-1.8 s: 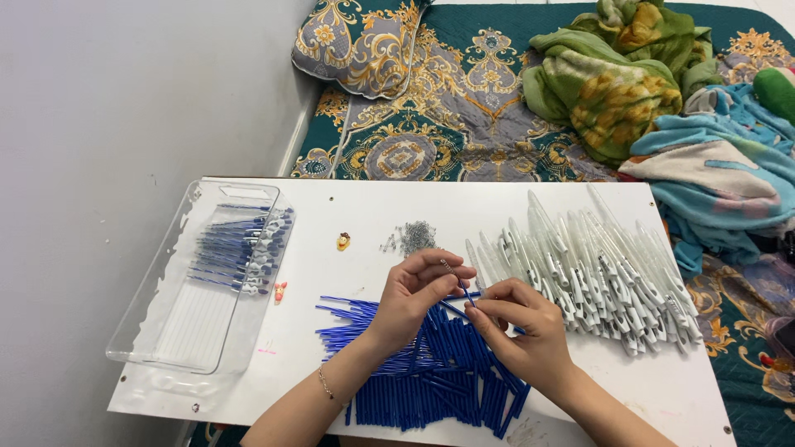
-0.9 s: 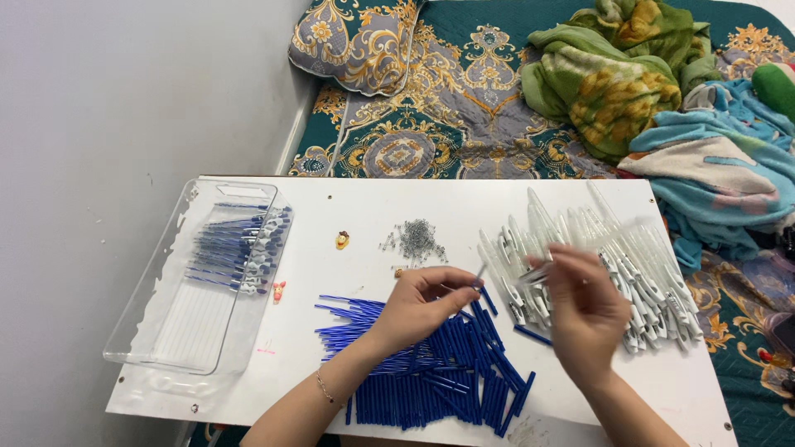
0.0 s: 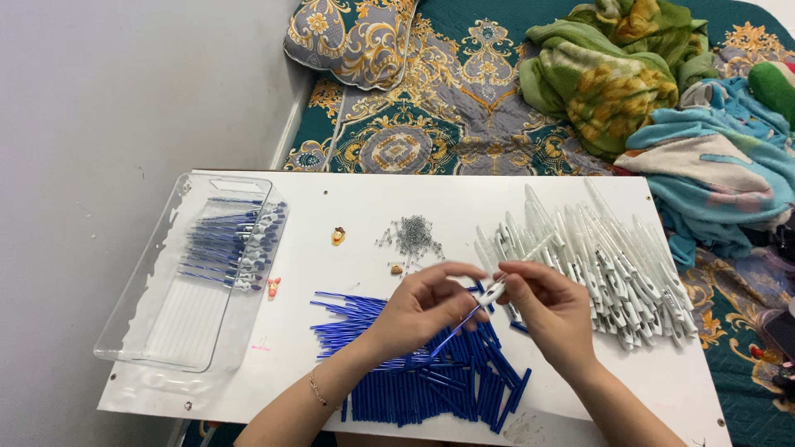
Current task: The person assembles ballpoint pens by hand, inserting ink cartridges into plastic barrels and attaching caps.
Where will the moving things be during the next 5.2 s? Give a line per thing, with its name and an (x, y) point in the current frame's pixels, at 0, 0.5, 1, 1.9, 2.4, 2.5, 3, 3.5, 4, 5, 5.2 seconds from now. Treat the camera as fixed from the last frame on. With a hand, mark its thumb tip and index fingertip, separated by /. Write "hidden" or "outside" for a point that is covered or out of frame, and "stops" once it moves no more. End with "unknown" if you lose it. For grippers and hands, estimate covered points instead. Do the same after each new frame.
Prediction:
clear pen barrel with white clip: (472, 313) (457, 280) (442, 281) (487, 305) (486, 306) (486, 306) (490, 306) (492, 306) (492, 321) (220, 229) (233, 233)
dark blue plastic pen tube: hidden (467, 291) (464, 294) (543, 284) (537, 291) (537, 301) (537, 296) (523, 291) (517, 304) hidden hidden
left hand: (471, 301)/(486, 277) (456, 289)/(454, 270) (445, 280)/(458, 256) (488, 318)/(506, 297) (487, 317)/(503, 294) (482, 313)/(497, 296) (485, 315)/(502, 293) (483, 318)/(503, 290) (478, 333)/(513, 304) (186, 250)/(220, 224) (204, 255)/(240, 229)
right hand: (509, 282)/(501, 268) (489, 288)/(484, 270) (485, 296)/(493, 297) (545, 286)/(561, 278) (553, 297)/(550, 286) (543, 311)/(551, 302) (532, 301)/(527, 297) (525, 302)/(529, 285) (517, 315)/(514, 301) (487, 327)/(480, 313) (480, 331)/(470, 325)

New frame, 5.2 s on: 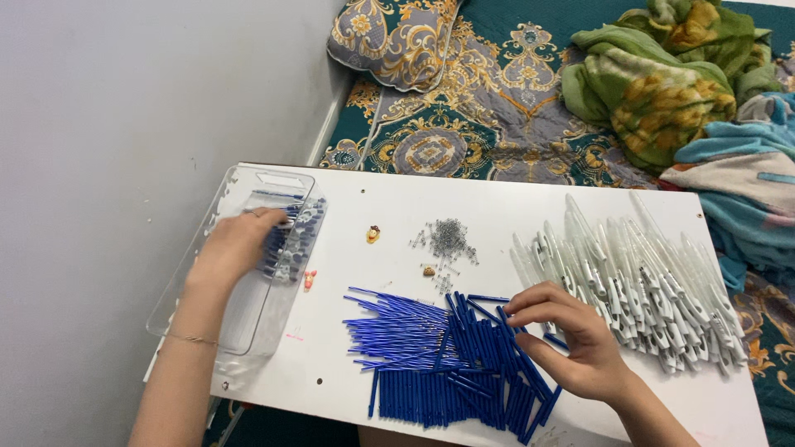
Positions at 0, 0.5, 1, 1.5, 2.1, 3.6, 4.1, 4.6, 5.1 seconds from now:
small metal spring: hidden hidden hidden (428, 264) (480, 300) (479, 295) (502, 305) hidden hidden
blue ink refill: hidden hidden hidden hidden (482, 332) (486, 327) (509, 312) (599, 253) (576, 261)
clear pen barrel with white clip: hidden hidden hidden hidden hidden hidden hidden (530, 261) (503, 261)
left hand: (251, 242)/(284, 220) (348, 235)/(349, 218) (424, 288)/(425, 295) (420, 272)/(417, 276) (476, 300)/(473, 298) (470, 288)/(460, 286) (501, 313)/(496, 302) (520, 274)/(529, 269) (482, 254)/(489, 249)
right hand: (519, 336)/(509, 329) (511, 313)/(499, 296) (517, 311)/(515, 293) (515, 308)/(514, 291) (494, 342)/(475, 340) (494, 340)/(481, 337) (513, 322)/(505, 315) (594, 263)/(595, 255) (602, 258)/(583, 252)

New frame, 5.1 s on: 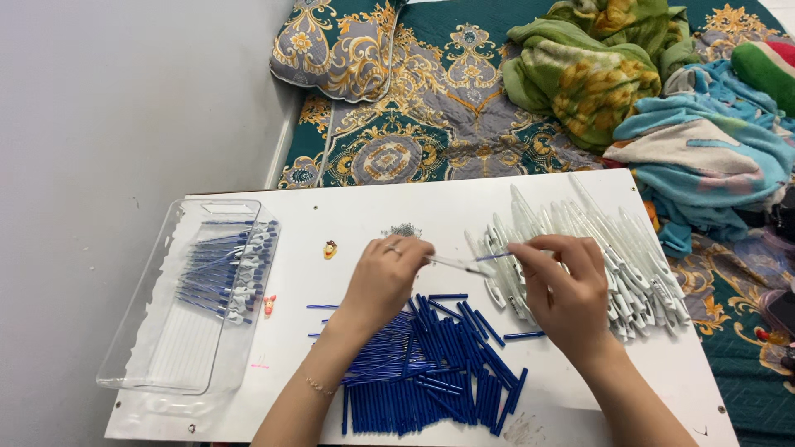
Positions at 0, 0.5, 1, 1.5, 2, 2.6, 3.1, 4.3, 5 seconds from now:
blue ink refill: (507, 255) (512, 248) (528, 248) hidden hidden hidden hidden hidden hidden
clear pen barrel with white clip: (447, 262) (431, 252) (443, 258) (412, 238) (417, 285) (440, 288) (464, 301) (457, 287) (455, 284)
dark blue plastic pen tube: (448, 297) (448, 297) (448, 297) (443, 296) (445, 290) (487, 265) (531, 277) (521, 296) (514, 288)
left hand: (426, 258)/(433, 253) (409, 252)/(416, 247) (419, 260)/(432, 249) (422, 259)/(426, 250) (430, 267)/(433, 263) (449, 290)/(458, 277) (456, 298)/(464, 289) (421, 276)/(443, 266) (421, 274)/(442, 264)
right hand: (530, 248)/(511, 245) (542, 245)/(519, 242) (539, 251)/(510, 249) (456, 290)/(455, 290) (453, 296)/(447, 294) (496, 279)/(500, 270) (524, 287)/(517, 268) (505, 299)/(506, 292) (499, 290)/(496, 281)

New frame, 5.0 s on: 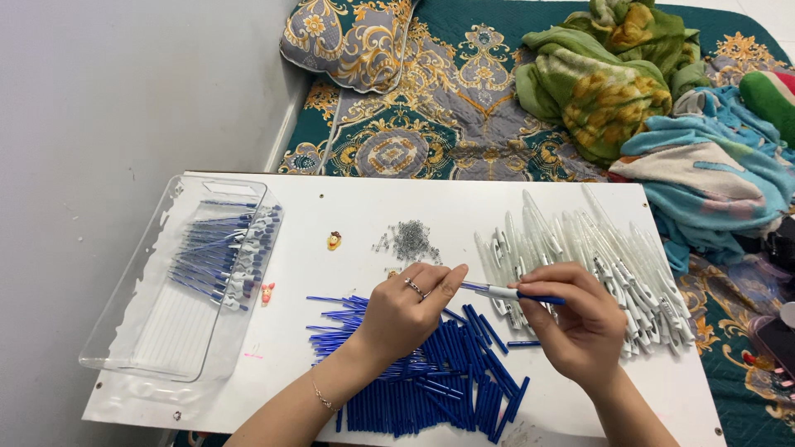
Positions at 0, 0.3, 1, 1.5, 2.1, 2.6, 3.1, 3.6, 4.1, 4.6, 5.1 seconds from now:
clear pen barrel with white clip: (478, 288) (476, 289) (480, 290) (477, 291) (482, 296) (487, 297) (240, 243) (216, 242) hidden hidden hidden
dark blue plastic pen tube: (542, 298) (536, 297) (547, 293) (543, 297) (532, 300) (529, 290) (282, 224) hidden hidden hidden hidden
left hand: (441, 275)/(465, 266) (442, 277)/(464, 268) (433, 280)/(467, 267) (441, 280)/(465, 272) (448, 289)/(472, 281) (451, 300)/(476, 282) (210, 286)/(233, 247) (171, 275)/(207, 252) (354, 280)/(374, 275) (387, 280)/(397, 285) (394, 281)/(397, 286)
right hand: (524, 298)/(522, 289) (519, 299)/(516, 288) (535, 295)/(522, 291) (527, 297)/(518, 295) (537, 302)/(538, 299) (533, 297)/(529, 287) (510, 313)/(507, 297) (490, 318)/(481, 311) (465, 315)/(463, 309) (450, 324)/(451, 316) (405, 315)/(414, 322)

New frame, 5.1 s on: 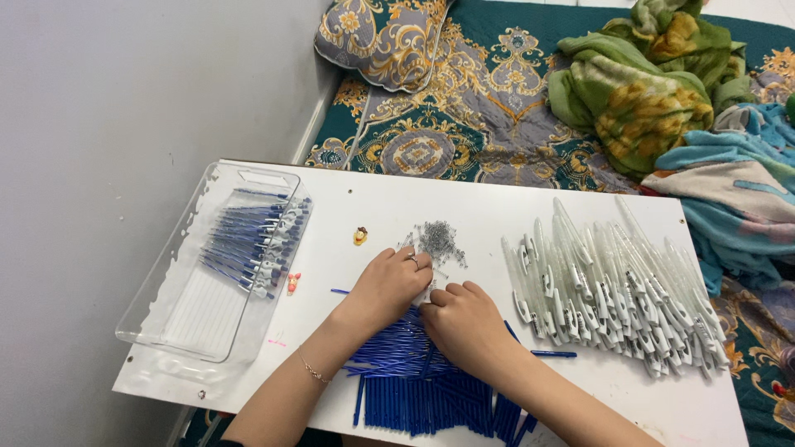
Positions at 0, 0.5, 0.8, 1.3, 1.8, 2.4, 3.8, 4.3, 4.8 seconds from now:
small metal spring: hidden (422, 259) (440, 293) (445, 273) (453, 280) (454, 281) (456, 285) (457, 285) hidden
blue ink refill: hidden (436, 294) (452, 300) (471, 282) (472, 285) (473, 288) (477, 289) (476, 291) (470, 289)
left hand: (418, 279)/(420, 284) (410, 273)/(421, 263) (445, 280)/(450, 280) (428, 268)/(435, 265) (437, 272)/(442, 273) (437, 271)/(441, 271) (440, 275)/(444, 277) (441, 274)/(443, 275) (458, 286)/(463, 288)
right hand: (428, 313)/(436, 321) (444, 299)/(444, 301) (449, 310)/(442, 303) (480, 292)/(470, 273) (477, 292)/(471, 276) (478, 295)/(476, 282) (484, 294)/(480, 284) (480, 296)/(478, 286) (475, 306)/(467, 283)

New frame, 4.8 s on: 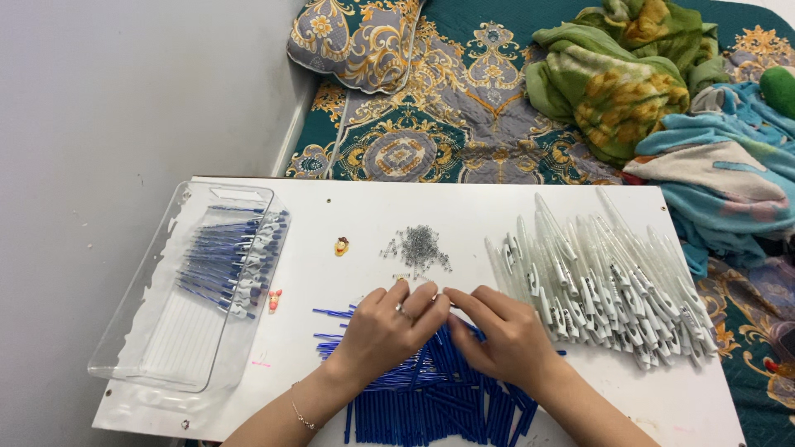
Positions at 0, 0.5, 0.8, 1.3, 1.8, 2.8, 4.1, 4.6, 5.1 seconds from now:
blue ink refill: (447, 298) (588, 225) (581, 230) (594, 229) (507, 277) (504, 310) hidden hidden hidden
clear pen barrel with white clip: hidden hidden hidden (549, 228) (438, 285) (442, 299) (421, 243) (456, 261) (484, 321)
dark blue plastic pen tube: hidden hidden hidden hidden hidden hidden (458, 332) (514, 303) (564, 281)
left hand: (435, 296)/(441, 298) (451, 309)/(457, 297) (453, 313)/(458, 294) (450, 307)/(459, 291) (429, 281)/(426, 268) (438, 295)/(433, 285) (422, 256)/(434, 253) (456, 282)/(464, 283) (478, 323)/(494, 318)
right hand: (454, 315)/(445, 292) (579, 233)/(598, 242) (568, 252)/(593, 246) (561, 246)/(581, 248) (524, 275)/(522, 278) (527, 279)/(522, 292) (456, 341)/(457, 331) (515, 315)/(512, 281) (571, 286)/(593, 263)

